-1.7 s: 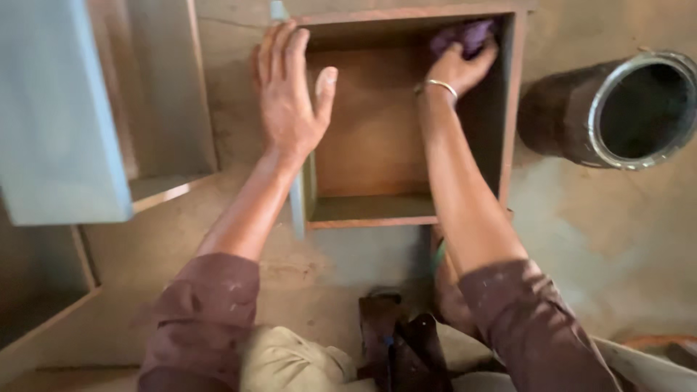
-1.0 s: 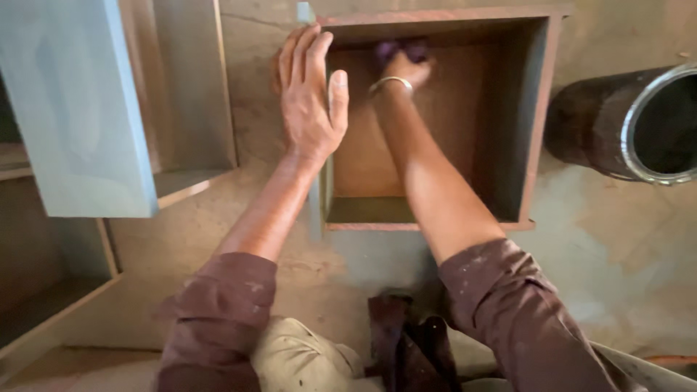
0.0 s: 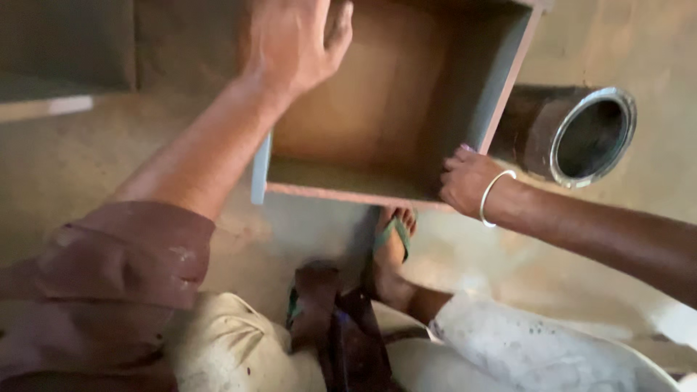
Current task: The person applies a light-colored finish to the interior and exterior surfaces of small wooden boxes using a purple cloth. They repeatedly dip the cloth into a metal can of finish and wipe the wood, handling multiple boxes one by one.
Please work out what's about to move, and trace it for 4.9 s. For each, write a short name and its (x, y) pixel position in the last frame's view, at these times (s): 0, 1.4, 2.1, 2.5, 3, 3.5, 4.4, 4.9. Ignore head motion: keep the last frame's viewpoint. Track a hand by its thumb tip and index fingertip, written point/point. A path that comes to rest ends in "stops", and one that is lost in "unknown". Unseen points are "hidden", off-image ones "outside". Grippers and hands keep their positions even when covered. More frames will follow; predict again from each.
purple cloth: (464, 152) (408, 142) (388, 155) (405, 89) (371, 86) (334, 106) (322, 12) (429, 107)
right hand: (468, 187)/(472, 184) (413, 151)/(401, 136) (384, 157)/(387, 150) (402, 110)/(407, 100) (379, 100)/(378, 89) (356, 118)/(347, 108) (335, 39)/(325, 20) (411, 126)/(417, 108)

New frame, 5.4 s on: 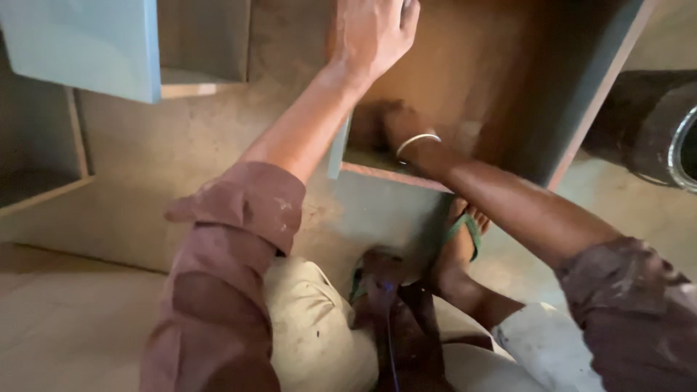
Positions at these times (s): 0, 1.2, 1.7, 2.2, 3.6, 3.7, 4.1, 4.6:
purple cloth: (381, 118) (439, 181) (642, 165) outside (372, 100) (370, 95) (374, 77) (347, 121)
small wooden drawer with blue front: hidden (467, 112) (474, 107) (453, 112) (317, 335) (330, 362) outside outside
right hand: (393, 129)/(388, 113) (437, 195)/(425, 184) (651, 151)/(636, 136) outside (378, 56)/(348, 51) (388, 47)/(363, 46) (392, 47)/(355, 52) (354, 113)/(334, 112)

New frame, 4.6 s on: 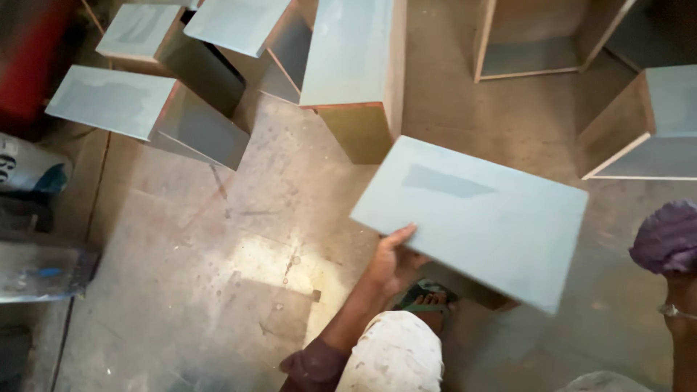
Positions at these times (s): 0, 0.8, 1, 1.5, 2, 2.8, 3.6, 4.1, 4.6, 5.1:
purple cloth: (665, 238) (607, 263) (583, 247) (628, 217) outside outside outside outside outside outside
small wooden drawer with blue front: (468, 223) (286, 202) (281, 199) (307, 208) (307, 208) hidden hidden hidden hidden hidden
long wooden drawer with blue front: (651, 123) (651, 123) (651, 123) (651, 123) (651, 123) outside outside outside outside outside
left hand: (410, 225)/(423, 219) (220, 228)/(241, 208) (221, 234)/(239, 217) (405, 188)/(399, 174) (689, 139)/(687, 135) outside outside outside outside outside
right hand: (686, 242)/(664, 229) (635, 254)/(616, 245) (614, 243)/(593, 230) (676, 221)/(637, 182) outside outside outside outside outside outside

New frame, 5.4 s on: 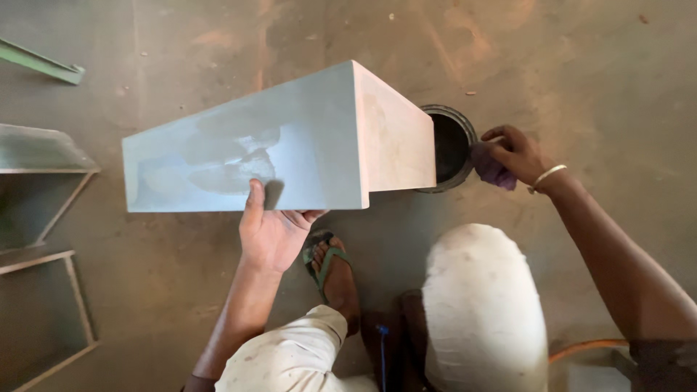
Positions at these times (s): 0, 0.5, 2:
purple cloth: (492, 164) (475, 144) (406, 137)
long wooden drawer with blue front: (281, 144) (332, 129) (372, 112)
left hand: (252, 181)/(293, 162) (280, 169)/(335, 176) (331, 160)/(341, 140)
right hand: (490, 147)/(487, 139) (492, 162)/(470, 119) (415, 178)/(406, 138)

